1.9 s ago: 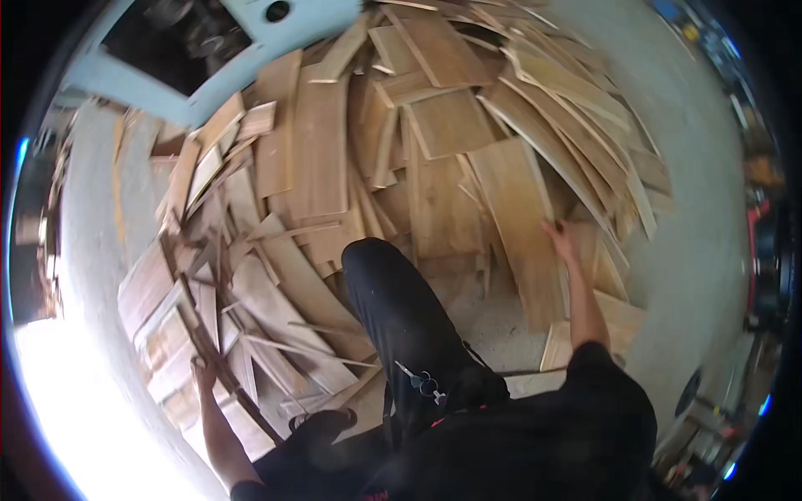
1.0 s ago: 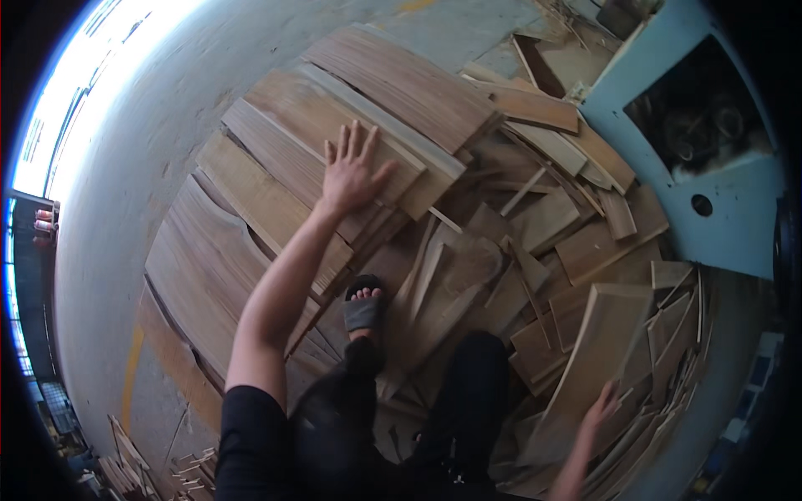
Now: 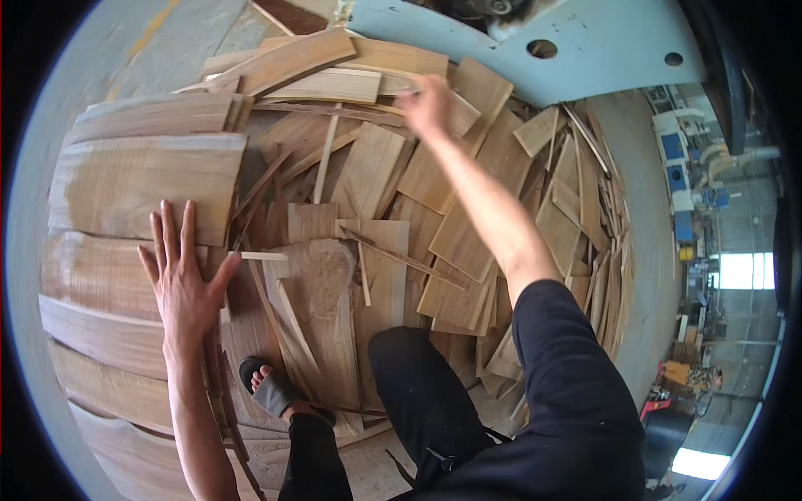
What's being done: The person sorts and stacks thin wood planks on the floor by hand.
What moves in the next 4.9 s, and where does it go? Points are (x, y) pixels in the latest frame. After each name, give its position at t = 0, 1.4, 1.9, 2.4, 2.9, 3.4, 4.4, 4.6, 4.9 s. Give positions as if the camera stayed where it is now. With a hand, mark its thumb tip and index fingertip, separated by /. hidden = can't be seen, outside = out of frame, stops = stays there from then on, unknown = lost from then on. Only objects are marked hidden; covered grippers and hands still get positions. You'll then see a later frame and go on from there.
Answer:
narrow pale grained plank: (323, 85) (206, 116) (127, 126) (126, 127) (135, 127) stops
reddish-brown plank with orange patch: (288, 60) (288, 60) (288, 60) (288, 60) (288, 60) (252, 76) (273, 97) (285, 98) (291, 112)
left hand: (211, 261)/(172, 213) (225, 262)/(183, 213) (223, 265)/(184, 216) (222, 238)/(182, 203) (183, 299)/(149, 257) (160, 328)/(129, 302) (160, 327)/(127, 307) (165, 323)/(132, 300) (161, 325)/(131, 298)
right hand: (386, 104)/(396, 89) (192, 92)/(200, 68) (132, 140)/(142, 97) (151, 134)/(155, 103) (318, 88)/(335, 59) (284, 78)/(297, 41) (303, 71)/(321, 52) (319, 74)/(339, 56) (326, 102)/(351, 78)

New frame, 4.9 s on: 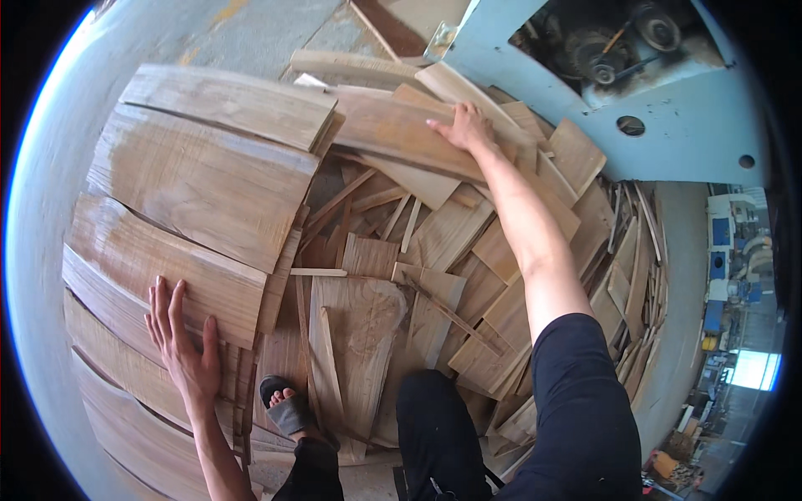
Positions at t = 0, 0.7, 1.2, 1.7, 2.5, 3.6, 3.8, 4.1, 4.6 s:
reddish-brown plank with orange patch: (401, 132) (405, 182) (461, 228) (432, 472) hidden outside outside outside outside
golden-brown saw-marked plank: (539, 207) (489, 269) (537, 308) (512, 302) (384, 416) (153, 481) (167, 470) (166, 456) (158, 453)
pale beige plank: hidden hidden hidden (466, 93) (343, 410) (175, 487) stops
left hand: (207, 319)/(180, 283) (394, 203)/(344, 192) (443, 238)/(439, 235) (442, 488)/(398, 426) unknown
right hand: (433, 125)/(462, 105) (466, 273)/(486, 256) (550, 354)/(551, 343) (540, 383)/(505, 362) (418, 412)/(373, 391) (166, 493)/(149, 470) (195, 486)/(170, 460) (188, 468)/(163, 444) outside

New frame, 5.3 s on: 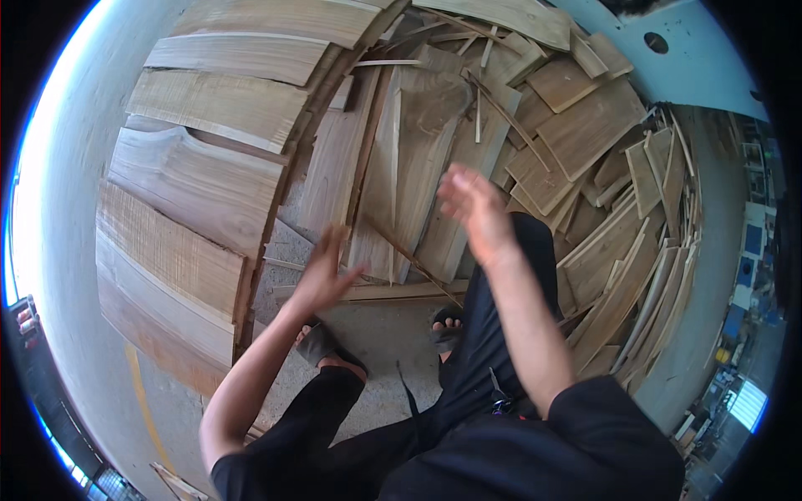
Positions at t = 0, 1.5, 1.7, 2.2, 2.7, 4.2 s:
wide grey knotted plank: (411, 163) (421, 126) (248, 99) (228, 165) (190, 173) (190, 173)
pinkish-brown grained plank: (336, 157) outside (119, 434) (104, 350) (197, 106) (238, 101)
pale plank with grey edge: (474, 157) hidden hidden hidden hidden (474, 191)
left hand: (365, 269)/(341, 225) outside unknown
right hand: (461, 183)/(456, 177) (559, 255)/(551, 263) (296, 111)/(337, 111) (248, 142)/(282, 135) (155, 98)/(199, 76) (468, 232)/(472, 238)

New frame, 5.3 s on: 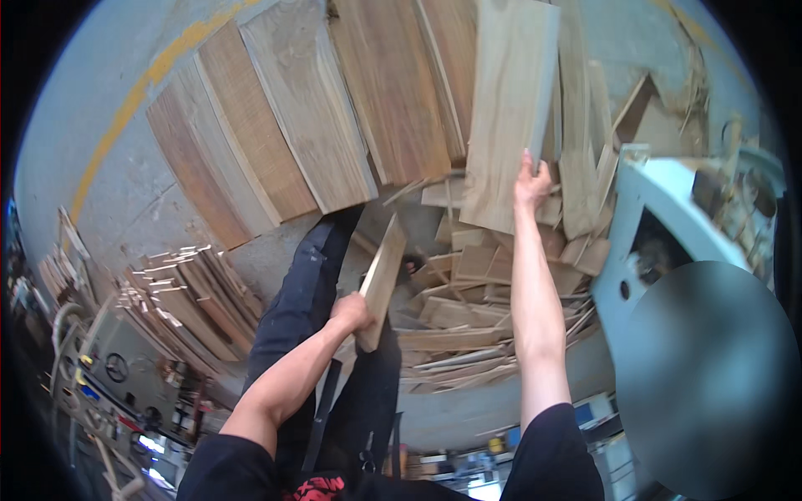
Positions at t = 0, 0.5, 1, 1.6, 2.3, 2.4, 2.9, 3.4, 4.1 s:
pale plank with grey edge: (511, 113) (445, 46) (447, 53) (451, 61) stops
narrow yellowish plank: (382, 282) (390, 274) (448, 248) (438, 265) (416, 272) (404, 277) (459, 280) (582, 121) (431, 89)
narrow light-brown plank: (387, 284) (386, 270) (449, 240) (439, 250) (555, 225) (556, 134) (494, 66) stops
left hand: (376, 323)/(356, 306) (394, 316)/(384, 308) (467, 256)/(440, 262) (420, 250)/(447, 250) (415, 287)/(415, 286) (405, 293)/(401, 289) (414, 343)/(415, 319) (576, 190)/(565, 171) (415, 114)/(400, 128)
right hand: (530, 155)/(534, 164) (487, 92)/(501, 93) (455, 249)/(444, 263) (445, 248)/(449, 259) (636, 350)/(614, 286) (614, 292)/(614, 219) (533, 141)/(548, 112) (612, 125)/(613, 127) (556, 171)/(552, 173)

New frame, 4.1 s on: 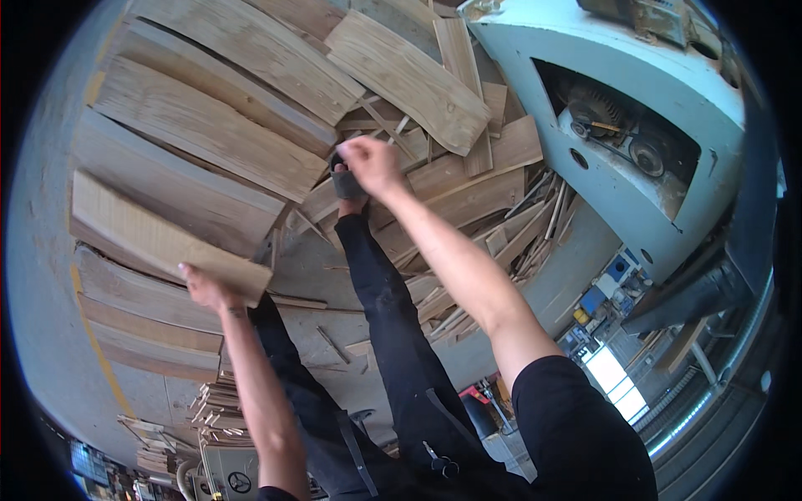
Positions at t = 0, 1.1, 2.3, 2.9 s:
narrow yellowish plank: (169, 238) (152, 233) (149, 239) (151, 232)
wide yellow-tan plank: (407, 81) (395, 36) (276, 53) (262, 54)
right hand: (340, 152)/(344, 151) (494, 209)/(466, 199) (392, 93)/(399, 95) (354, 112)/(363, 115)

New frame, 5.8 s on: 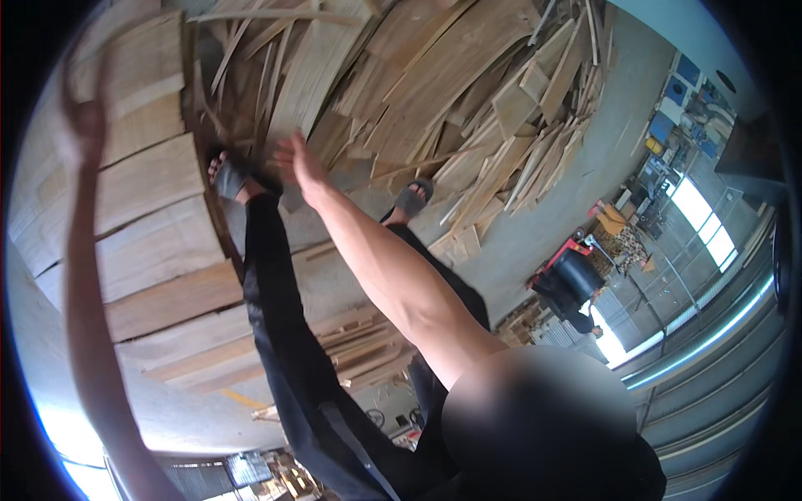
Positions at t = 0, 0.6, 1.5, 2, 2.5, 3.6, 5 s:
brown plank with dark end knot: hidden (390, 71) (150, 217) (93, 185) (98, 174) (98, 174) hidden
wide streaked tan plank: hidden (524, 114) (397, 171) (297, 104) (145, 280) (135, 280) hidden
left hand: (160, 41)/(149, 13) (416, 102)/(388, 73) (260, 339)/(250, 315) (168, 221)/(193, 204) (133, 324)/(135, 317) (49, 290)/(41, 284) (421, 216)/(408, 207)
right hand: (306, 127)/(286, 141) (526, 136)/(518, 131) (516, 280)/(504, 243) (501, 254)/(486, 194) (235, 232)/(237, 216) (181, 244)/(194, 201) (445, 203)/(436, 194)

